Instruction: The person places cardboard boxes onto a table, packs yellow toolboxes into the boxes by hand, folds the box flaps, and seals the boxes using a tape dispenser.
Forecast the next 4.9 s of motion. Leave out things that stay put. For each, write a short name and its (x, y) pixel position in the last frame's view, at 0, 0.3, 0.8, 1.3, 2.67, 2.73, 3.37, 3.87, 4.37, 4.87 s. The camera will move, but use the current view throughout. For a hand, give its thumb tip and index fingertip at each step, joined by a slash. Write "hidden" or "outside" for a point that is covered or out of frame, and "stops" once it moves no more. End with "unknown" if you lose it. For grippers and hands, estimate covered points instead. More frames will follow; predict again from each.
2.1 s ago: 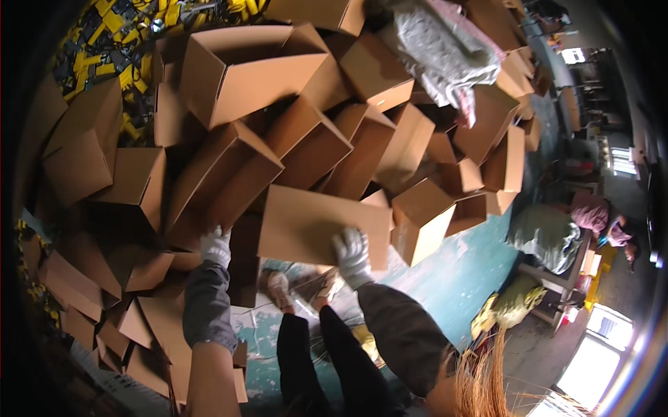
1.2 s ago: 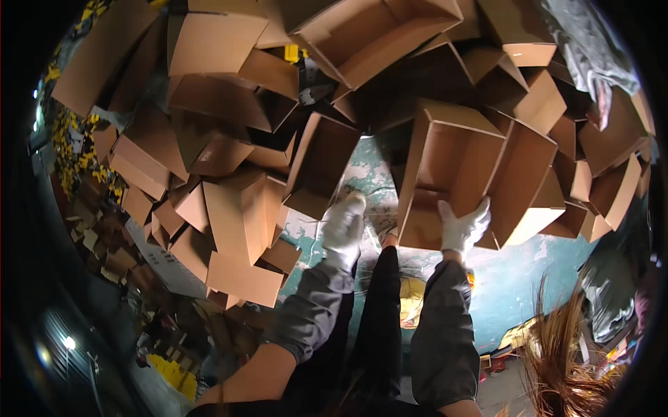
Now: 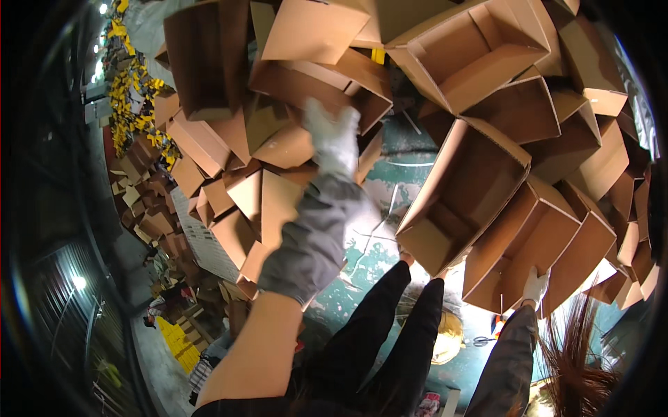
open cardboard box: (577, 250) (585, 256) (582, 254) (603, 279) (602, 284) (617, 310) (595, 283) outside outside outside
open cardboard box: (519, 245) (527, 251) (527, 246) (557, 281) (565, 280) (585, 297) (564, 264) outside outside outside
open cardboard box: (464, 196) (470, 199) (464, 197) (511, 247) (539, 246) (559, 259) (540, 229) (480, 385) outside outside
open cardboard box: (311, 29) (330, 21) (333, 69) (431, 182) (493, 198) (517, 209) (496, 188) outside hidden outside
open cardboard box: (318, 92) (318, 92) (318, 92) (318, 92) (327, 92) (375, 97) (423, 126) hidden hidden hidden
left hand: (363, 111)/(333, 100) outside (379, 176)/(373, 148) (438, 291)/(446, 278) (356, 105)/(348, 102) (390, 141)/(383, 136) (427, 195)/(433, 187) (311, 208)/(294, 122) unknown
right hand: (541, 270)/(552, 266) (541, 271)/(551, 267) (539, 271)/(546, 268) (555, 296)/(559, 296) (573, 299)/(578, 298) (578, 309)/(583, 309) (564, 287)/(564, 284) outside outside outside

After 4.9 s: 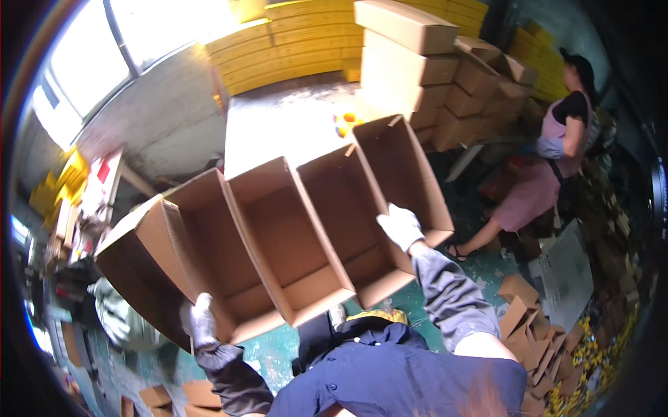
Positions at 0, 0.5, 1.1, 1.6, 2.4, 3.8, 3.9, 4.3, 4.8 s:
open cardboard box: (405, 179) (385, 146) (362, 128) (366, 122) (371, 122) hidden hidden (359, 102) (359, 102)
open cardboard box: (355, 224) (336, 162) (308, 128) (312, 129) (311, 128) (309, 114) stops
open cardboard box: (287, 240) (284, 146) (261, 117) (259, 120) (259, 102) stops
open cardboard box: (219, 259) (228, 160) (223, 134) (224, 142) (218, 137) stops
open cardboard box: (148, 273) (175, 161) (180, 142) (184, 146) (264, 76) (272, 79) stops
yellow metal toolbox: hidden hidden hidden (295, 9) (295, 9) (324, 75) (324, 82) (317, 109) (313, 129)
left hand: (206, 296)/(196, 297) (207, 184)/(200, 185) (203, 160)/(203, 161) (200, 153)/(198, 161) (262, 92)/(267, 87) (297, 83)/(297, 80) (306, 86)/(302, 87) (301, 113)/(312, 121) (309, 127)/(292, 135)
right hand: (381, 215)/(388, 211) (357, 164)/(361, 166) (334, 139)/(340, 144) (339, 136)/(348, 133) (340, 139)/(349, 134) (360, 75)/(345, 82) (357, 77)/(344, 84) (331, 90)/(327, 99) (321, 124)/(333, 122)

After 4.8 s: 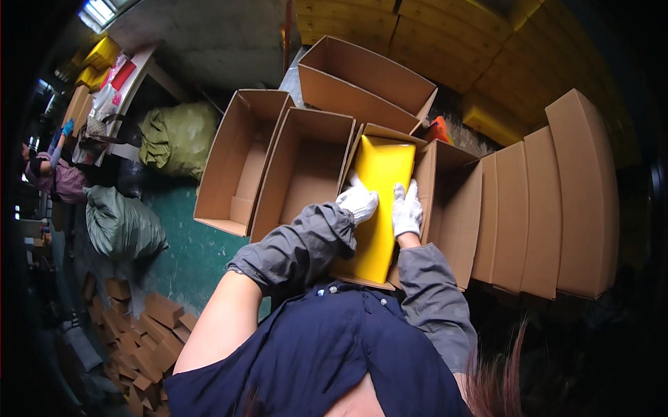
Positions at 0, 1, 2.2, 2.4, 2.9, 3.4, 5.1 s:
yellow metal toolbox: (378, 206) (377, 191) (363, 197) stops
yellow metal toolbox: hidden outside (326, 75) (323, 174) (317, 176) (312, 183) (311, 168)
yellow metal toolbox: outside outside outside outside outside outside (256, 142)
left hand: (377, 193)/(351, 176) outside (290, 77)/(308, 61) (295, 149)/(311, 128) (301, 150)/(314, 160) (315, 177)/(310, 167) (231, 112)/(247, 107)
right hand: (395, 186)/(411, 182) (365, 193)/(378, 175) (407, 161)/(398, 152) (397, 148)/(371, 143) (345, 146)/(356, 148) (325, 160)/(335, 143) (332, 111)/(311, 114)

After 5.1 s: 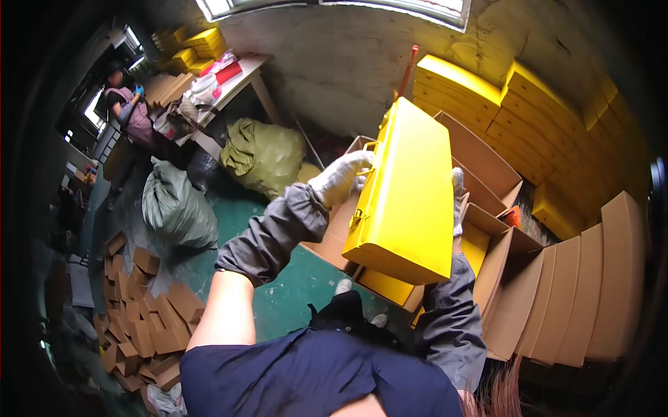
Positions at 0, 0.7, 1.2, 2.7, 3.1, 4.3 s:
yellow metal toolbox: (405, 193) (364, 201) (363, 207) stops
yellow metal toolbox: (545, 96) (545, 96) (545, 96) (534, 100) (564, 210) (501, 293)
left hand: (373, 156)/(386, 157) (365, 179)/(361, 175) (368, 216)/(369, 192) (532, 122)/(522, 116) (531, 203)/(538, 198) (488, 259)/(479, 266)
right hand: (449, 184)/(431, 181) (389, 180)/(417, 187) (363, 206)/(367, 203) (532, 173)/(530, 181) (517, 285)/(507, 278) (514, 271)/(526, 270)

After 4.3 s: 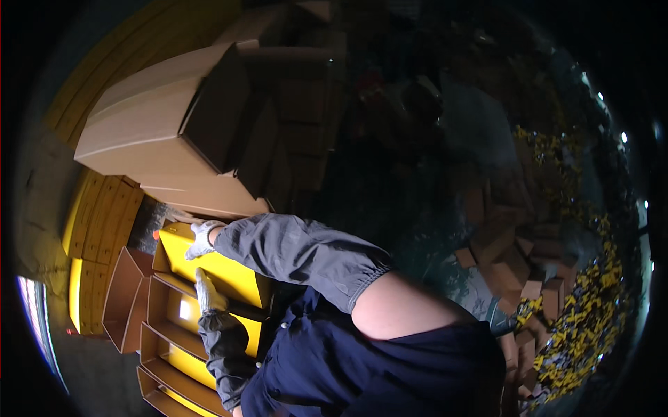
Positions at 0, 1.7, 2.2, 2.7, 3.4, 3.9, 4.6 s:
yellow metal toolbox: hidden (92, 206) (83, 255) (97, 297) (134, 294) (143, 296) (134, 299)
left hand: (197, 269)/(210, 269) (109, 203)/(105, 203) (92, 282)/(91, 272) (82, 353)/(84, 326) (107, 319)/(114, 317) (132, 322)/(130, 328) (147, 361)/(138, 356)
right hand: (189, 259)/(197, 223) (223, 276)/(209, 268) (143, 217)/(146, 223) (99, 223)/(105, 232) (133, 253)/(143, 254) (156, 270)/(154, 242) (170, 227)/(174, 222)

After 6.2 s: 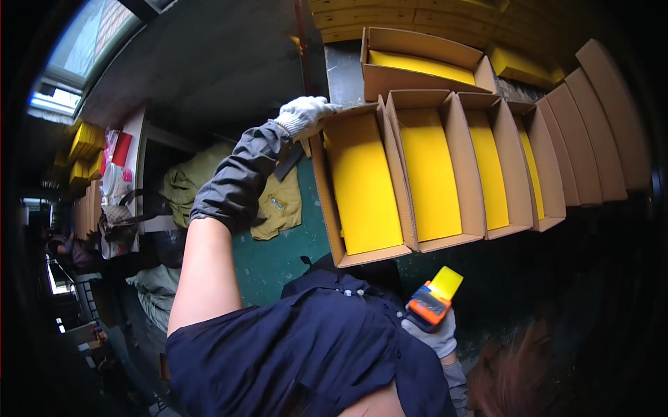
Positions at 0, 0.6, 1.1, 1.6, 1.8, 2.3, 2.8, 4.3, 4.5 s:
open cardboard box: (360, 182) (364, 188) (360, 196) (367, 192) (362, 188) stops
orange and blue tape dispenser: (434, 299) (378, 217) (406, 263) (381, 247) (374, 262) (360, 285) (346, 268) (375, 236) (370, 237)
left hand: (323, 120)/(336, 109) (335, 145)/(357, 144) (362, 180)/(392, 148) (354, 174)/(362, 166) (346, 198)/(356, 193) (337, 242)/(348, 238) (332, 243)/(335, 234) (348, 121)/(345, 122) (356, 134)/(352, 128)
right hand: (404, 323)/(415, 298) (348, 236)/(377, 223) (370, 292)/(392, 251) (364, 263)/(369, 240) (349, 284)/(361, 253) (344, 284)/(355, 262) (338, 285)/(359, 246) (373, 234)/(372, 237) (370, 237)/(368, 236)

